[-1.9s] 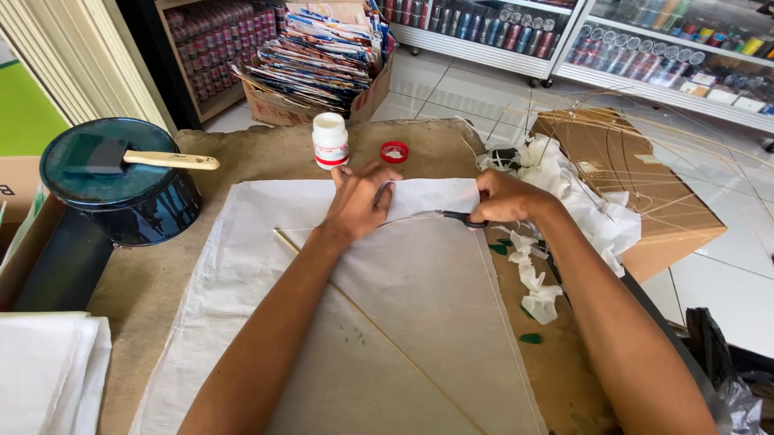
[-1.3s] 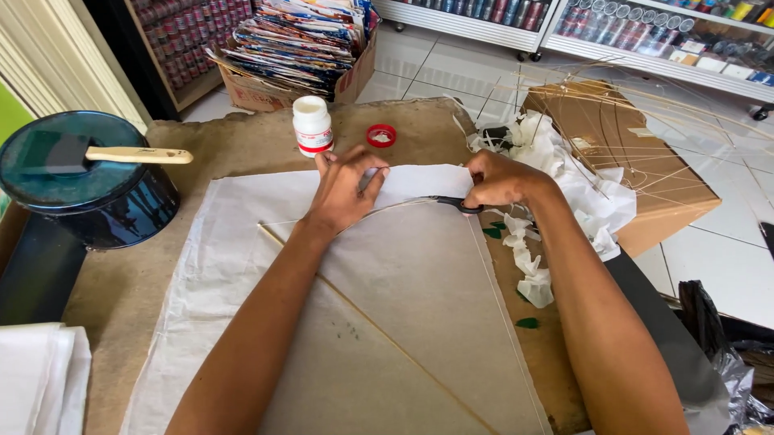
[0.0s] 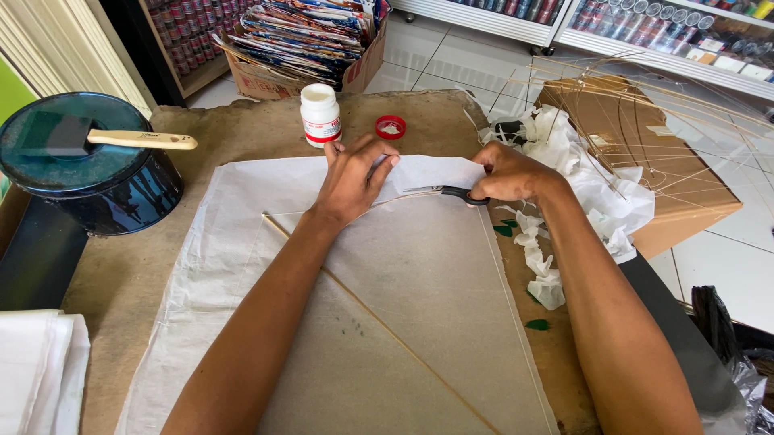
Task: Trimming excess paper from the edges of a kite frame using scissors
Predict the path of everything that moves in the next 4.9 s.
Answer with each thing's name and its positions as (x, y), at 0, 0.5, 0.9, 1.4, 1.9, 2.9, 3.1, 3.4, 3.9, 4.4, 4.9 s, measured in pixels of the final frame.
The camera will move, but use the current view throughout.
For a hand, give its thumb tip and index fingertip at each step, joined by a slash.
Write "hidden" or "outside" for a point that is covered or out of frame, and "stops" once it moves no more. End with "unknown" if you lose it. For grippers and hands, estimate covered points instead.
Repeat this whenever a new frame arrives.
black-handled scissors: (452, 191) (450, 191) (448, 191) (446, 191) (444, 191) (439, 190) (438, 190) (437, 191) (432, 193) (428, 195) (425, 195)
left hand: (394, 159)/(396, 159) (394, 158)/(397, 158) (394, 158)/(396, 159) (394, 158)/(395, 161) (395, 158)/(396, 159) (395, 158)/(395, 159) (395, 158)/(394, 159) (395, 157)/(394, 159) (395, 158)/(395, 160) (395, 158)/(396, 158) (380, 167)/(392, 156)
right hand: (476, 195)/(469, 189) (469, 198)/(462, 190) (471, 198)/(461, 188) (474, 194)/(467, 189) (470, 195)/(468, 191) (458, 197)/(464, 164) (457, 197)/(464, 165) (455, 198)/(460, 167) (454, 201)/(453, 195) (444, 209)/(444, 198) (437, 208)/(432, 189)

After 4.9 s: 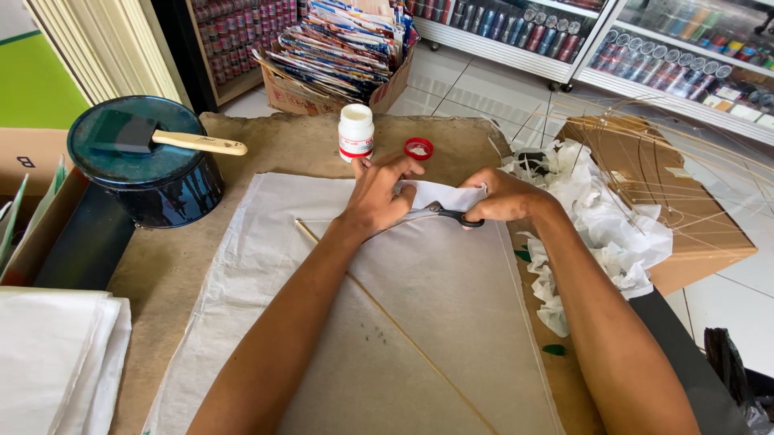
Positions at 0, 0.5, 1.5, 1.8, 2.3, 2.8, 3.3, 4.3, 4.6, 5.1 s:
left hand: (409, 184)/(421, 175) (385, 194)/(389, 182) (377, 176)/(377, 178) stops
right hand: (461, 227)/(455, 209) (466, 229)/(471, 189) (465, 224)/(458, 202) (457, 224)/(453, 200) (463, 220)/(460, 195) (460, 220)/(454, 203) (449, 219)/(447, 193) (447, 227)/(435, 206) (449, 221)/(434, 202) (443, 222)/(437, 194)

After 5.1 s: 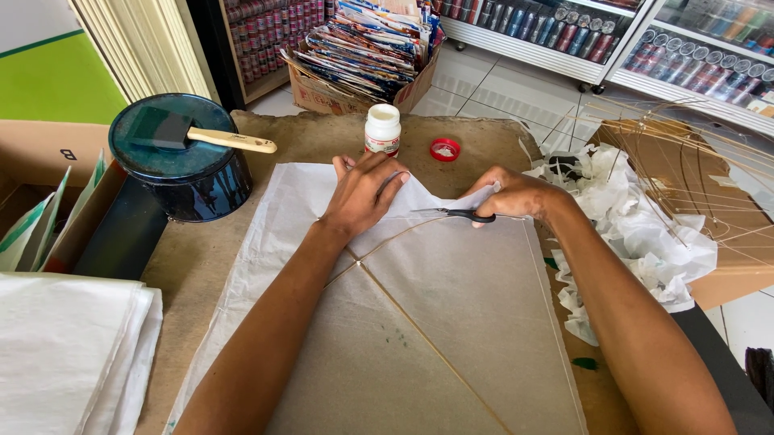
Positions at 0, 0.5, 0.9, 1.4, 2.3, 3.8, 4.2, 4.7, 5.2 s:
black-handled scissors: (458, 213) (453, 212) (450, 213) (448, 212) (441, 212) (456, 218) (455, 220) (446, 218) (449, 219)
left hand: (405, 175)/(404, 177) (405, 175)/(406, 177) (404, 174)/(403, 177) (404, 173)/(403, 175) (404, 174)/(403, 175) (445, 193)/(450, 189) (434, 156)/(445, 149) (467, 164)/(469, 154) (370, 186)/(375, 186)
right hand: (468, 226)/(462, 196) (457, 226)/(456, 197) (450, 229)/(449, 197) (447, 231)/(446, 198) (443, 224)/(436, 197) (460, 236)/(455, 208) (467, 239)/(453, 206) (448, 242)/(431, 211) (452, 241)/(455, 230)

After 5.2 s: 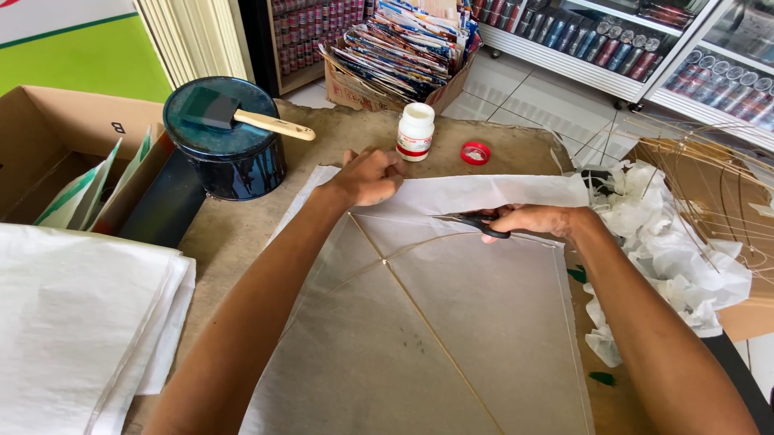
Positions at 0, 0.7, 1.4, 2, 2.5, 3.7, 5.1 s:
black-handled scissors: (474, 220) (484, 219) (490, 217) (484, 218) (484, 218) (482, 219) (471, 215)
white paper kite with bamboo frame: (412, 303) (428, 298) (428, 301) (428, 300) (429, 297) (429, 298) (432, 303)
left hand: (398, 181)/(403, 182) (417, 172)/(422, 166) (418, 170)/(422, 168) (420, 167)/(423, 165) stops
right hand: (476, 242)/(479, 232) (485, 242)/(494, 212) (484, 237)/(498, 197) (464, 232)/(499, 196) (474, 230)/(513, 201) (471, 233)/(494, 210) (472, 234)/(479, 223)

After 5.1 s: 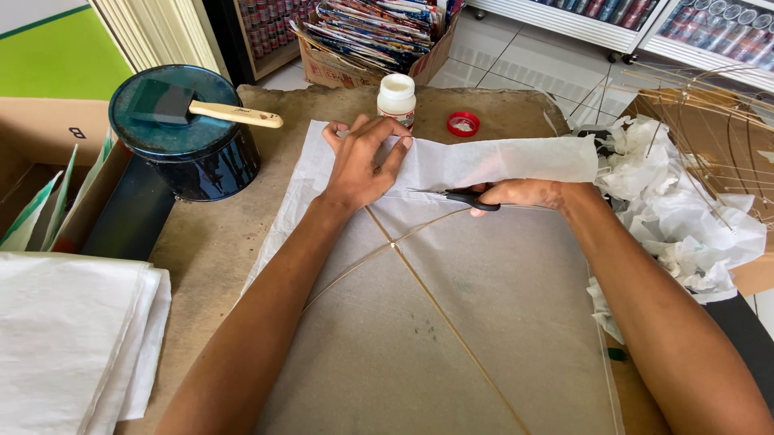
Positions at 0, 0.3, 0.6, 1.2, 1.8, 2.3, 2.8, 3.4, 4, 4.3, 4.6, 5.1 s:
black-handled scissors: (462, 196) (462, 196) (455, 196) (453, 196) (448, 196) (449, 197) (439, 196) (444, 196) (432, 196) (429, 196) (418, 193) (415, 195)
left hand: (404, 142)/(409, 142) (405, 143)/(410, 142) (405, 143)/(410, 141) (405, 142)/(410, 141) (405, 142)/(408, 141) (363, 140)/(367, 137) stops
right hand: (464, 216)/(471, 203) (464, 217)/(467, 202) (457, 221)/(460, 207) (455, 218)/(457, 205) (447, 213)/(450, 202) (442, 213)/(447, 199) (436, 213)/(436, 200) (476, 230)/(468, 220) (441, 211)/(430, 201) (439, 210)/(427, 201) (435, 209)/(423, 200) (433, 212)/(420, 203)

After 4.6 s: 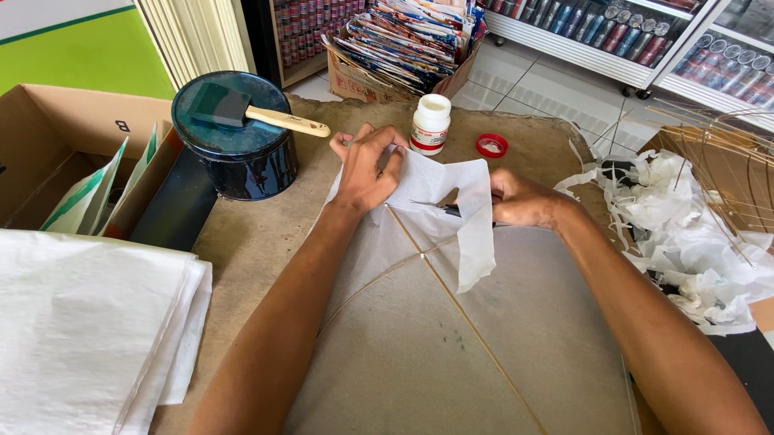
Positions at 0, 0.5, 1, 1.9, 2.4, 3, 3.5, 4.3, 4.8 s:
black-handled scissors: (450, 208) (447, 209) (442, 207) (437, 207) (431, 205) stops
right hand: (466, 224)/(454, 214) (464, 227)/(451, 217) (459, 229)/(449, 218) (451, 227)/(446, 216) (445, 222)/(438, 206) (456, 215)/(439, 194) (449, 215)/(434, 188) (447, 208)/(438, 190) (440, 206)/(431, 190)

